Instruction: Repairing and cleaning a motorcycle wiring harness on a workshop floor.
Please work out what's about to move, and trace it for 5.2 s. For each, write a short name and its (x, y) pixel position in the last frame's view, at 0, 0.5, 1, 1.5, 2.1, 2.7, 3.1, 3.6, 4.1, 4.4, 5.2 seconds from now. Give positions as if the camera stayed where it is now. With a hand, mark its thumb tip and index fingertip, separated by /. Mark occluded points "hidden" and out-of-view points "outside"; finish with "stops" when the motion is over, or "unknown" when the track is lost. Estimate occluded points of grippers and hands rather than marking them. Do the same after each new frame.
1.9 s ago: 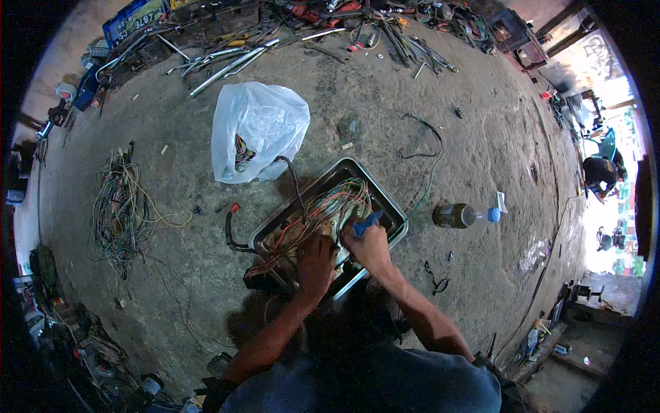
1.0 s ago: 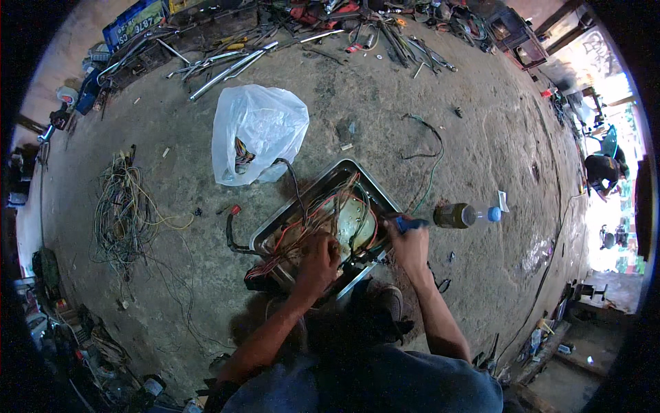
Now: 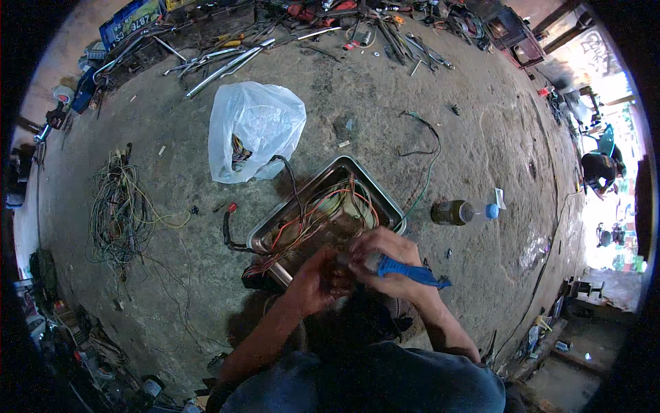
blue-handled paintbrush: (397, 268) (413, 248) (399, 236) (395, 215) (375, 238) (375, 258) (398, 219) (402, 215) stops
plastic bottle with blue cap: (462, 213) (462, 213) (462, 213) (462, 213) (462, 213) (462, 213) (462, 213) (462, 213) (456, 236) (382, 279) (377, 277)
left hand: (330, 244)/(345, 257) (329, 243)/(349, 244) (335, 260)/(343, 270) (326, 252)/(338, 262) (341, 247)/(345, 246) (328, 227)/(333, 235) (342, 229)/(349, 229) (351, 233)/(354, 242) (342, 230)/(354, 229) (353, 229)/(362, 227) (346, 236)/(345, 233)
right hand: (359, 264)/(365, 253) (375, 242)/(383, 237) (367, 237)/(376, 234) (377, 214)/(383, 208) (356, 241)/(357, 232) (352, 255)/(352, 246) (399, 227)/(402, 220) (446, 227)/(477, 218) (433, 248)/(448, 228) (377, 308)/(399, 282) (377, 308)/(390, 292)

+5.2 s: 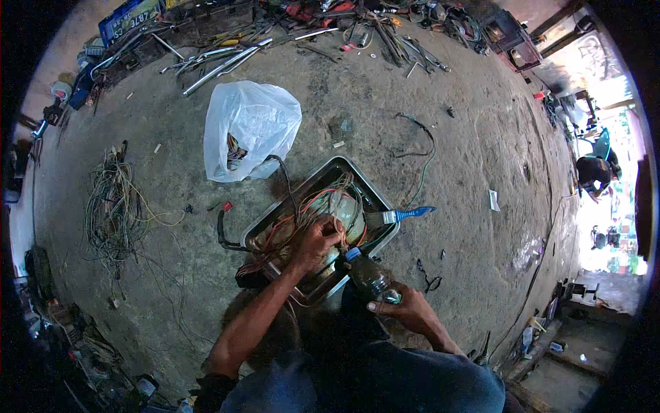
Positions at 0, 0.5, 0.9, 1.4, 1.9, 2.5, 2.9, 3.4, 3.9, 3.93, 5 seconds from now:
plastic bottle with blue cap: (371, 277) (363, 281) (361, 280) (360, 282) (357, 283) (358, 279) (359, 281) stops
left hand: (341, 235)/(340, 233) (336, 243)/(339, 241) (329, 240)/(334, 235) (328, 241)/(333, 237) (321, 222)/(331, 232) (332, 226)/(335, 229) (330, 227)/(338, 229) (333, 223)/(334, 223) (335, 229)/(331, 229) (335, 229)/(331, 229) (317, 209)/(324, 226)
right hand: (371, 308)/(384, 292) (365, 313)/(376, 295) (362, 311)/(373, 292) (363, 312)/(377, 293) (357, 317)/(372, 291) (357, 313)/(368, 291) (358, 312)/(372, 288) stops

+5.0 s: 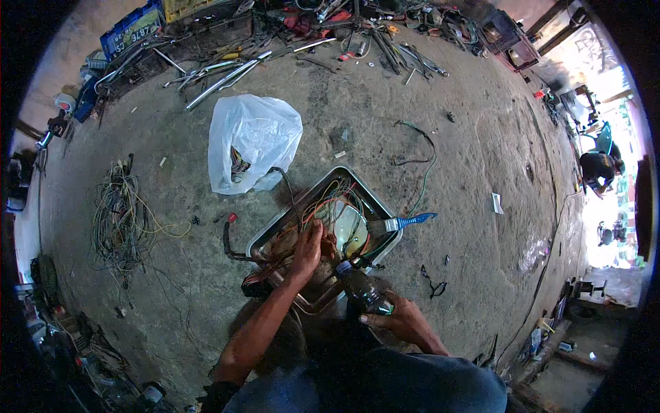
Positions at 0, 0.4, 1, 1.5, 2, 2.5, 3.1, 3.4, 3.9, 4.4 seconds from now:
plastic bottle with blue cap: (364, 290) (360, 291) (362, 287) (359, 290) (359, 288) (360, 286) (362, 283) (366, 281) (370, 276) (364, 280)
left hand: (317, 219)/(325, 235) (313, 218)/(324, 235) (330, 233)/(338, 234) (330, 236)/(338, 243) (332, 231)/(341, 234) (341, 230)/(345, 241) (340, 229)/(349, 228) (337, 222)/(349, 235) (340, 228)/(348, 223) (345, 222)/(349, 235)
right hand: (364, 319)/(379, 297) (363, 320)/(376, 299) (363, 315)/(376, 295) (361, 319)/(375, 297) (361, 317)/(371, 296) (363, 317)/(374, 298) (364, 313)/(375, 292) (366, 311)/(379, 295) (369, 305)/(383, 294) (365, 309)/(377, 294)

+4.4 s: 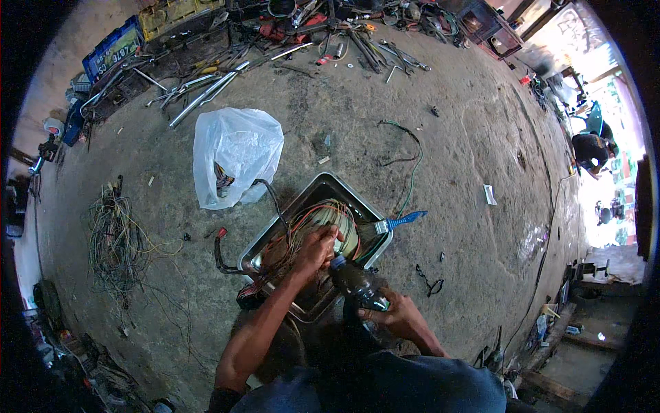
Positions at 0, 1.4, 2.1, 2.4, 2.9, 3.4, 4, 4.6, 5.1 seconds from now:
plastic bottle with blue cap: (359, 284) (363, 311) (371, 308) (372, 304) (375, 301) stops
left hand: (336, 228)/(342, 240) (321, 252)/(331, 264) (324, 256)/(337, 254) (329, 254)/(341, 253) (329, 253)/(342, 250) (329, 250)/(339, 249) (327, 249)/(345, 237) (329, 249)/(341, 246) (327, 250)/(340, 245)
right hand: (361, 313)/(374, 297) (376, 337)/(389, 313) (378, 336)/(394, 320) (382, 332)/(394, 312) (380, 330)/(392, 307) stops

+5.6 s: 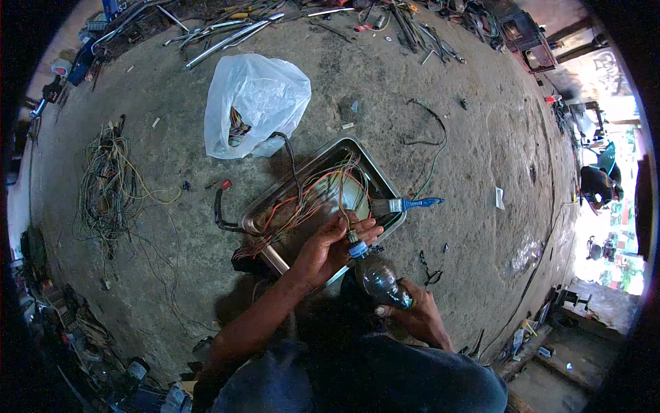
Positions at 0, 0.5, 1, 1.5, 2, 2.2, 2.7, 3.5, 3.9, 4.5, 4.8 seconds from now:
left hand: (341, 218)/(358, 216) (345, 222)/(357, 215) (341, 219)/(355, 216) (340, 220)/(355, 215) (342, 220)/(353, 218) (342, 221)/(353, 217) (343, 222)/(356, 214) (343, 219)/(357, 215) (343, 217)/(356, 215) (343, 220)/(353, 218) (334, 221)/(342, 217)
right hand: (377, 315)/(394, 292) (377, 313)/(392, 289) (376, 313)/(392, 290) (376, 311)/(393, 291) (377, 311)/(393, 290) (377, 313)/(392, 289) (377, 313)/(393, 290) (375, 311)/(390, 286) (374, 311)/(388, 284) (375, 303)/(389, 284) (370, 292)/(371, 284)

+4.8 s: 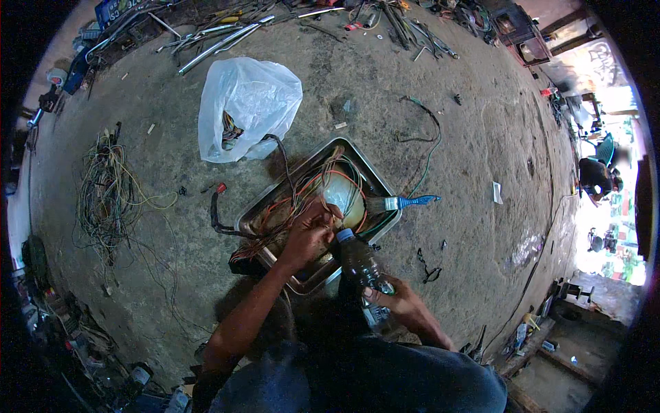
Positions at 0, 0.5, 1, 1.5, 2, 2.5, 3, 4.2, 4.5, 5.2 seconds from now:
plastic bottle with blue cap: (364, 271) (379, 263) (362, 270) (409, 258) (384, 261) stops
left hand: (329, 221)/(337, 217) (320, 207)/(330, 209) (310, 203)/(320, 202) (338, 203)/(340, 211) (357, 198)/(351, 205) (357, 199)/(346, 210) (356, 202)/(347, 211) (359, 204)/(347, 213) (358, 203)/(347, 214) (346, 202)/(351, 202)
right hand: (366, 291)/(368, 284) (374, 291)/(378, 273) (365, 304)/(374, 275) (393, 280)/(412, 252) (384, 287)/(391, 270) (380, 290)/(394, 271) (383, 291)/(397, 269) (384, 289)/(402, 273) (384, 289)/(400, 272) (382, 293)/(396, 273)

